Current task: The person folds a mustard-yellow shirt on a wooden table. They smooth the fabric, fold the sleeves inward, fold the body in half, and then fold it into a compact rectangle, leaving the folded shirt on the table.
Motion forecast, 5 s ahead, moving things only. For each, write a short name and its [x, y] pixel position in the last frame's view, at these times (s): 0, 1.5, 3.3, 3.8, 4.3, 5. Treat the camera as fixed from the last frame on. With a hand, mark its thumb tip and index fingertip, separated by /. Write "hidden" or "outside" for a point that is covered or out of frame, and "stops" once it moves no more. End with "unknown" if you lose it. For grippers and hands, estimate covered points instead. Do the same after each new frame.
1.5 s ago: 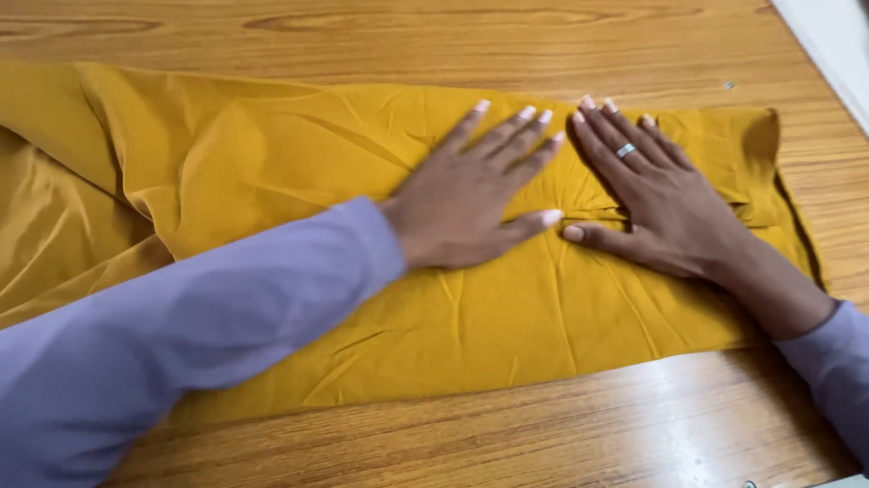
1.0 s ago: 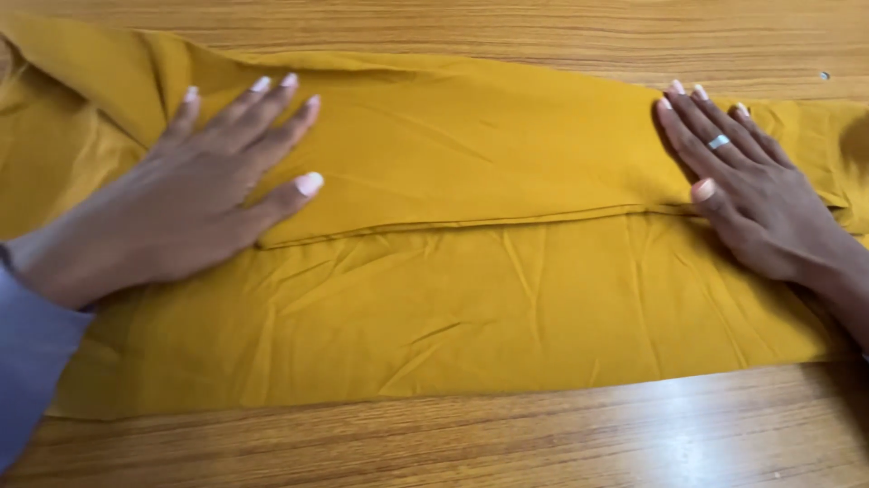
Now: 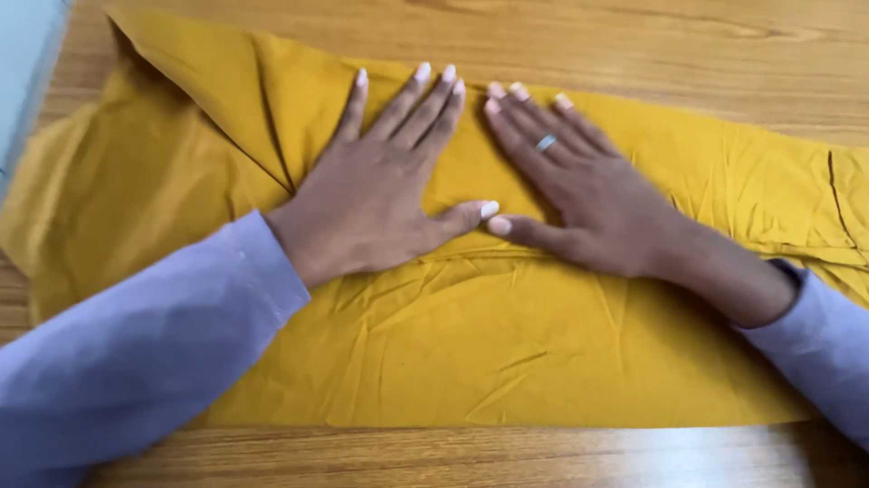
mustard-yellow shirt: [434, 264] [480, 264] [477, 243] stops
left hand: [482, 214]/[453, 94] [598, 218]/[623, 134] [526, 407]/[530, 390] unknown
right hand: [493, 225]/[494, 101] [721, 236]/[768, 121] unknown

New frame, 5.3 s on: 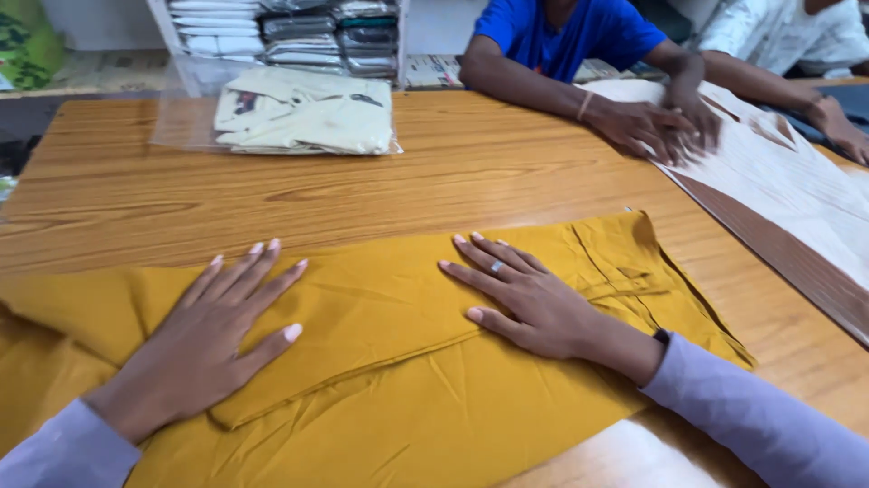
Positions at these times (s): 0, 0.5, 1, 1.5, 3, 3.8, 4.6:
left hand: [293, 334]/[300, 258] [302, 355]/[305, 260] [300, 357]/[303, 262] [298, 358]/[305, 270] [331, 371]/[337, 303] [335, 369]/[344, 301] [345, 394]/[383, 352]

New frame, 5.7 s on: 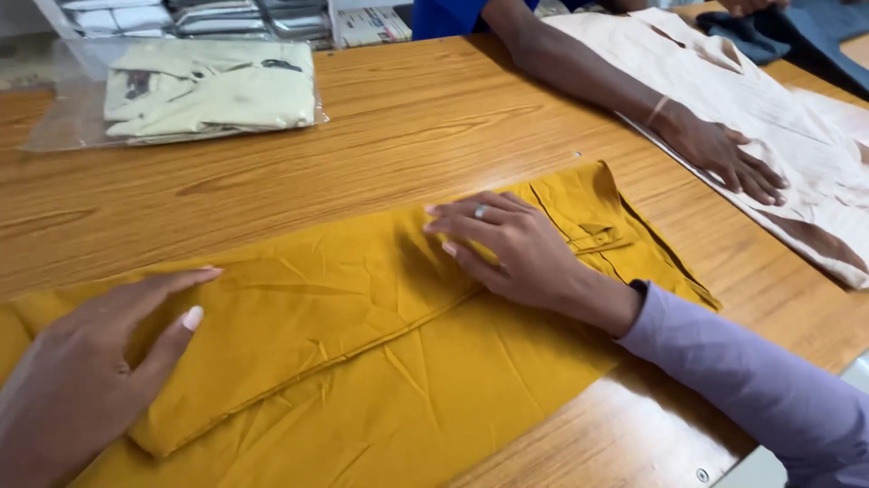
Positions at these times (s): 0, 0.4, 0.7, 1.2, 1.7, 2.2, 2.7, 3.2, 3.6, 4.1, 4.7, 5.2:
mustard-yellow shirt: [353, 359] [353, 359] [347, 353] [334, 368] [312, 385] [389, 413] [498, 347] [505, 291] [451, 271] [418, 273] [436, 275] [427, 270]
left hand: [204, 329]/[211, 282] [247, 369]/[250, 279] [249, 385]/[249, 286] [189, 346]/[211, 273] [188, 348]/[211, 281] [307, 372]/[326, 304] [432, 279]/[435, 240] [484, 202]/[494, 168] [424, 184]/[410, 140] [410, 465]/[437, 366] outside/[443, 473] [509, 414]/[526, 330]
right hand: [453, 252]/[432, 225] [449, 282]/[421, 219] [480, 286]/[443, 204] [501, 263]/[466, 211] [503, 284]/[469, 223] [617, 374]/[578, 278] [717, 444]/[727, 361] [634, 462]/[616, 371] [473, 329]/[468, 257] [452, 368]/[439, 283] outside/[517, 358] [471, 327]/[449, 244]

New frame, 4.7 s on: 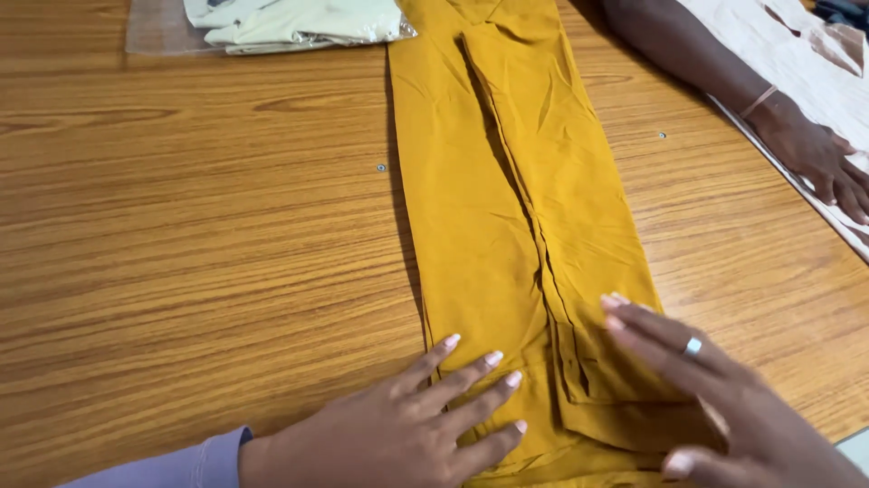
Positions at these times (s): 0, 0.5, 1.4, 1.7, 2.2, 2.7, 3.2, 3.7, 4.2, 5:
mustard-yellow shirt: [523, 224] [514, 216] [522, 198] [514, 199] [526, 194] [524, 200] [518, 216] [523, 250] [516, 280] [518, 181]
left hand: [475, 481]/[518, 424] [596, 376]/[624, 294] [603, 392]/[651, 337] [612, 417]/[654, 349] [633, 415]/[665, 374] [627, 422]/[672, 378] [622, 486]/[638, 404] outside/[520, 465] outside [421, 157]/[440, 163]
right hand: [653, 461]/[612, 322] [553, 282]/[543, 191] [509, 34]/outside [534, 172]/[525, 116] [515, 94]/[509, 52] unknown

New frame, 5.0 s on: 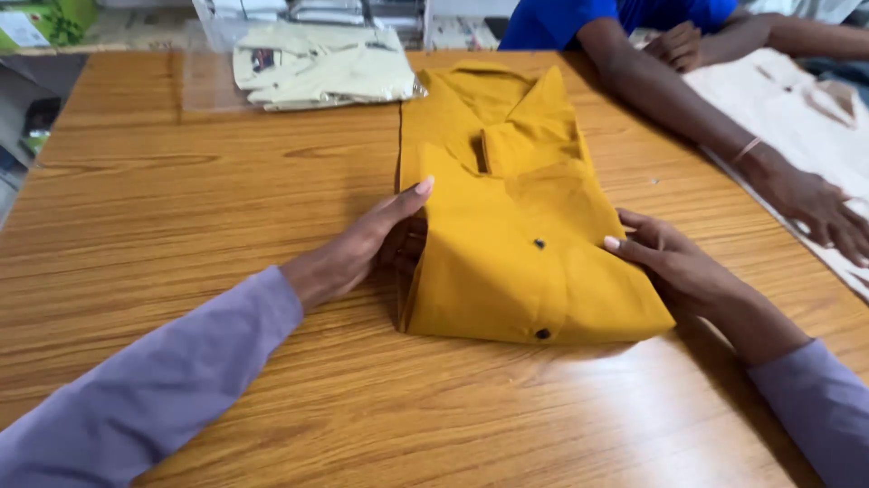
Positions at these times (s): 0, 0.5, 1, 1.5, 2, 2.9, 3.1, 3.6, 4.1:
mustard-yellow shirt: [516, 217] [505, 201] [500, 204] [499, 225] [492, 228] [501, 225] [501, 225] [506, 226] [506, 232]
left hand: [425, 192]/[447, 199] [425, 293]/[383, 208] [423, 347]/[398, 235] [398, 381]/[393, 287] [436, 324]/[438, 247] [446, 328]/[429, 222] [441, 276]/[424, 197] [474, 266]/[467, 197] [425, 221]/[410, 186]
right hand: [604, 234]/[579, 218] [594, 211]/[587, 190] [640, 314]/[646, 231] [658, 401]/[632, 327] unknown

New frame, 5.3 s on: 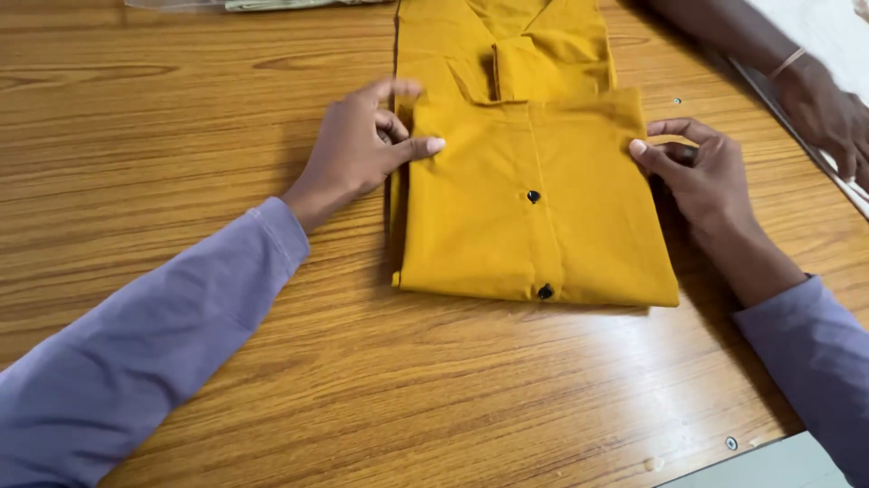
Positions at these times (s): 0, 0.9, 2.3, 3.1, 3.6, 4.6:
mustard-yellow shirt: [523, 156] [516, 139] [517, 213] [527, 179] [517, 179] [521, 190]
left hand: [438, 140]/[413, 78] [494, 306]/[484, 222] [373, 317]/[453, 235] [389, 184]/[433, 172] [372, 194]/[418, 168] [403, 212]/[437, 195]
right hand: [639, 145]/[649, 130] [601, 194]/[598, 129] [662, 255]/[639, 209] [643, 222]/[615, 206] [627, 251]/[606, 212] [626, 262]/[592, 207]

